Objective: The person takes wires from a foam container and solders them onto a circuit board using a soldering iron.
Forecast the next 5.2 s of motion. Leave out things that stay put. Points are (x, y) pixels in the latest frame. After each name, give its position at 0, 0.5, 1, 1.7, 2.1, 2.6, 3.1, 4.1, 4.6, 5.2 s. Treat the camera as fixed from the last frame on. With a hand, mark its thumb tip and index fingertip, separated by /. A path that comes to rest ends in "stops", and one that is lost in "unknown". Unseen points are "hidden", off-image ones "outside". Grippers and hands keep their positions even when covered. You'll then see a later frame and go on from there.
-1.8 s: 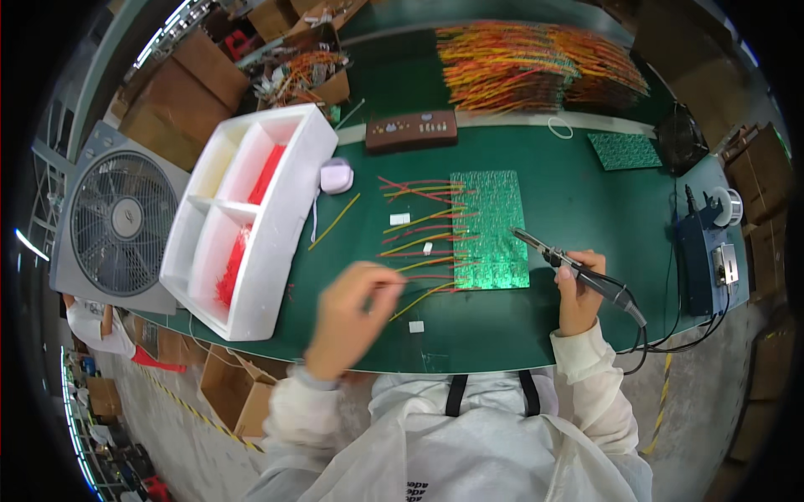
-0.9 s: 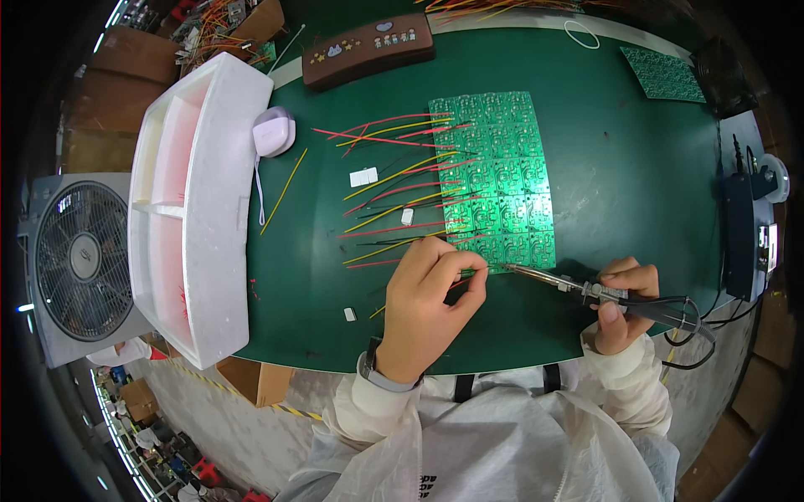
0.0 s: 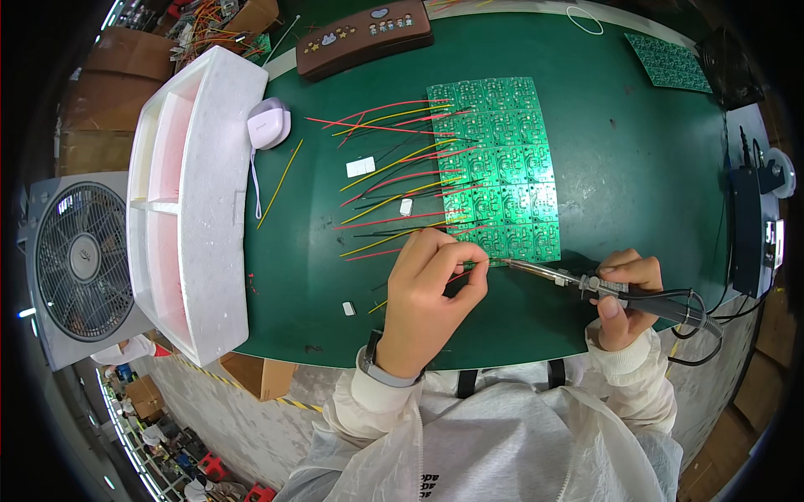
soldering iron: (612, 290) (608, 291) (604, 297) (596, 311) (598, 317) (599, 311) (605, 311) (676, 239) (685, 230) (681, 201)
red wire: (460, 276) (460, 275) (464, 268) (471, 263) hidden hidden hidden hidden hidden hidden
left hand: (475, 265)/(476, 258) (473, 265)/(475, 258) (474, 260)/(477, 254) (475, 255)/(479, 252) (477, 255)/(481, 251) (474, 254)/(480, 251) (474, 259)/(480, 255) (157, 136)/(154, 129) (182, 134)/(183, 135) (171, 132)/(173, 130)
right hand: (600, 303)/(611, 273) (598, 302)/(610, 273) (593, 311)/(610, 281) (582, 325)/(601, 295) (580, 326)/(601, 297) (582, 322)/(603, 295) (591, 327)/(615, 292) (683, 239)/(674, 226) (686, 224)/(680, 219) (681, 191)/(677, 182)

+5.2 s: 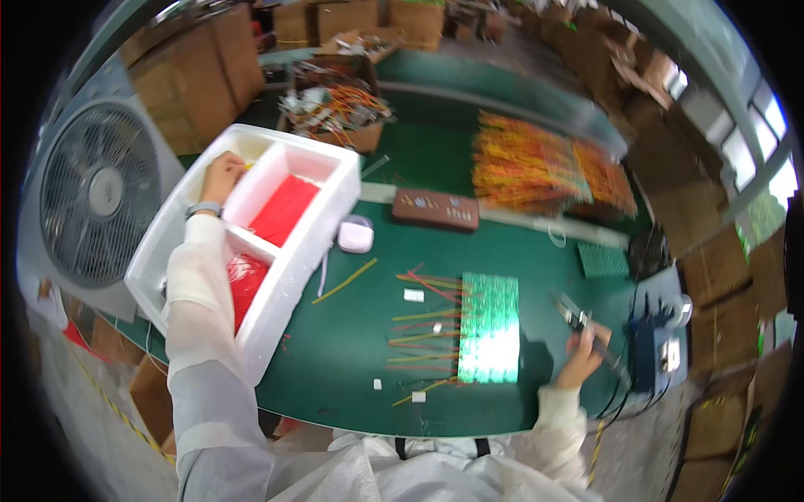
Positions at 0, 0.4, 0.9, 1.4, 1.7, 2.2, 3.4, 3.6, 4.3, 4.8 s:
soldering iron: (590, 336) (560, 322) (551, 318) (549, 321) (545, 321) (543, 320) (538, 323) (538, 322) (552, 318) (569, 308)
yellow wire: (247, 166) (289, 191) (363, 235) (448, 285) (446, 287) (446, 288) (442, 287) (442, 287) (441, 285) (459, 285)
left hand: (242, 165)/(243, 165) (325, 224)/(327, 219) (478, 287)/(480, 283) (476, 293)/(479, 288) (474, 293)/(479, 287) (473, 293)/(478, 288) (475, 294)/(478, 289) (474, 294)/(478, 288) (474, 296)/(479, 290) (331, 186)/(329, 170)
right hand: (590, 331)/(589, 328) (540, 313)/(550, 305) (537, 318)/(548, 307) (542, 324)/(552, 318) (545, 318)/(548, 318) (541, 316)/(548, 320) (530, 327)/(543, 316) (526, 330)/(541, 315) (549, 328)/(560, 316) (566, 309)/(571, 300)

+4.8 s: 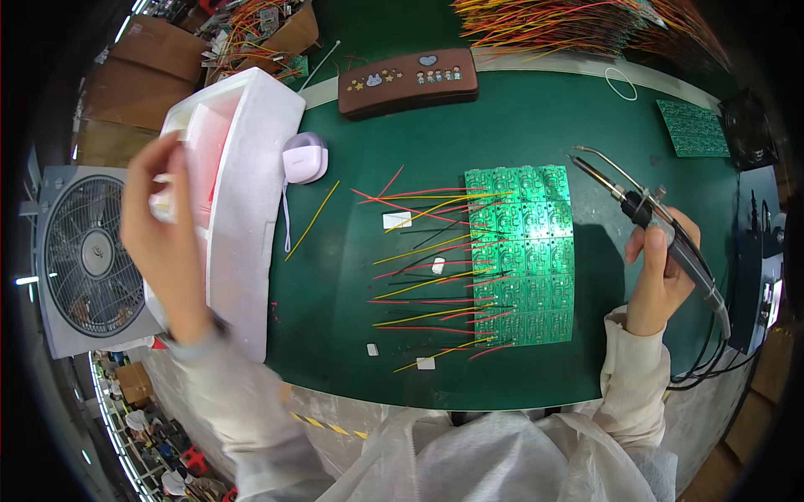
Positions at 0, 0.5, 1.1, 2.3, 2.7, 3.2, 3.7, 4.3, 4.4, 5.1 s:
soldering iron: (655, 223) (649, 269) (633, 270) (628, 281) (623, 281) (612, 284) (609, 285) (609, 287) (608, 287) (600, 297)
yellow wire: (312, 221) (312, 221) (312, 221) (449, 245) (447, 233) (445, 243) stops
left hand: (192, 155)/(187, 136) (184, 169)/(187, 161) (165, 143)/(166, 138) (482, 265)/(498, 250) (500, 237)/(502, 228) (496, 232)/(497, 224) unknown
right hand: (650, 229)/(659, 208) (636, 273)/(653, 251) (630, 280)/(643, 257) (623, 292)/(637, 264) (618, 290)/(630, 270) (617, 283)/(618, 271) (617, 283)/(616, 271) (614, 288)/(616, 277) (612, 291)/(615, 279) (586, 307)/(610, 279)

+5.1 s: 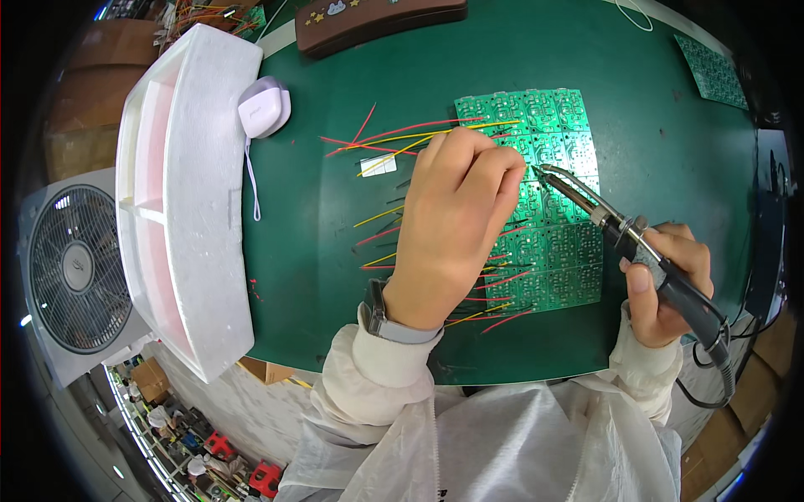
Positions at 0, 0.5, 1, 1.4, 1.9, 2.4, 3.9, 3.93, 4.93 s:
soldering iron: (639, 255) (633, 266) (657, 258) (680, 244) (687, 242) (643, 230) (632, 234) (634, 231) (654, 217)
yellow wire: (442, 191) (443, 192) (441, 188) (419, 156) stops
yellow wire: hidden hidden hidden hidden hidden hidden (108, 157) (107, 159) (385, 220)
yellow wire: hidden hidden hidden hidden hidden hidden (95, 165) (92, 168) (302, 227)
yellow wire: hidden hidden hidden hidden hidden hidden (96, 164) (94, 167) (298, 226)
left hand: (510, 172)/(511, 161) (512, 175)/(512, 164) (516, 176)/(515, 167) (546, 269)/(561, 237) (419, 271)/(418, 206) (163, 142)/(165, 131) (88, 157)/(90, 155) (84, 161)/(88, 160) (408, 193)/(403, 159)
right hand: (623, 265)/(651, 234) (615, 274)/(648, 243) (642, 287)/(680, 254) (670, 257)/(695, 235) (681, 250)/(700, 227) (634, 239)/(646, 208) (622, 241)/(625, 209) (626, 240)/(629, 208) (657, 221)/(654, 203)

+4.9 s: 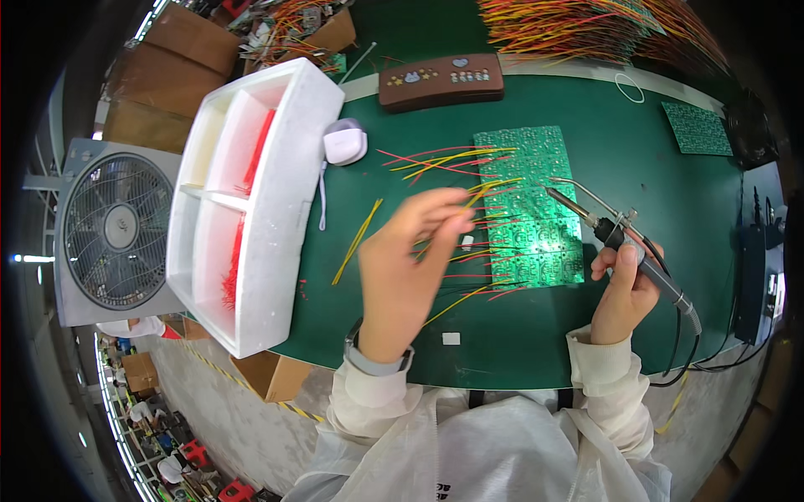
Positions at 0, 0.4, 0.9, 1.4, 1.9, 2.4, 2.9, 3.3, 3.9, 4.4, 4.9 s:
soldering iron: (626, 245) (631, 253) (623, 260) (617, 260) (612, 261) (608, 264) (598, 273) (626, 263) (621, 260) (633, 267) (632, 288)
yellow wire: (427, 242) (444, 235) (462, 228) stops
left hand: (452, 218)/(451, 195) (509, 220)/(509, 210) (514, 224)/(514, 213) (512, 223)/(513, 215) (512, 225)/(513, 215) (510, 222)/(512, 213) (509, 222)/(513, 214) (508, 221)/(514, 213) (365, 223)/(361, 220) (462, 243)/(463, 234) (513, 251)/(515, 246)
right hand: (626, 245)/(627, 235) (635, 251)/(632, 245) (634, 256)/(630, 254) (626, 256)/(624, 255) (617, 262)/(623, 259) (599, 278)/(620, 256) (584, 288)/(610, 264) (623, 280)/(646, 259) (619, 271)/(638, 254) (642, 267)/(640, 256) (646, 287)/(638, 279)

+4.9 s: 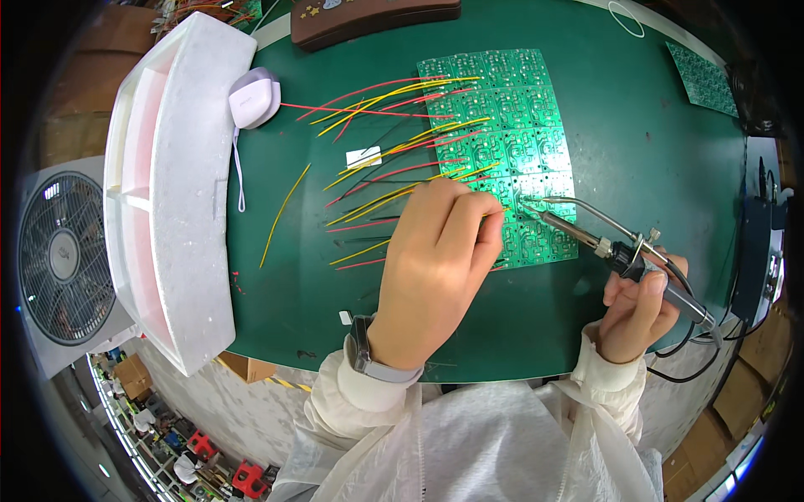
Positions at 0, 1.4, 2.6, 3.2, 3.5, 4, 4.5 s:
soldering iron: (639, 269) (624, 274) (601, 310) (633, 304) (644, 283) (646, 282) (633, 292)
green circuit board panel: (502, 156) (502, 156) (502, 156) (502, 156) (494, 140) (493, 131) (493, 131)
yellow wire: hidden (424, 233) (424, 233) (426, 229) (416, 191) stops
left hand: (483, 217)/(486, 212) (482, 219)/(484, 210) (488, 221)/(488, 214) (495, 234)/(493, 204) (500, 251)/(478, 186) (290, 188)/(283, 180) (482, 233)/(485, 228)
right hand: (660, 272)/(645, 256) (637, 281)/(636, 268) (578, 325)/(616, 293) (617, 326)/(652, 295) (642, 310)/(665, 280) (653, 304)/(664, 274) (639, 299)/(637, 279)

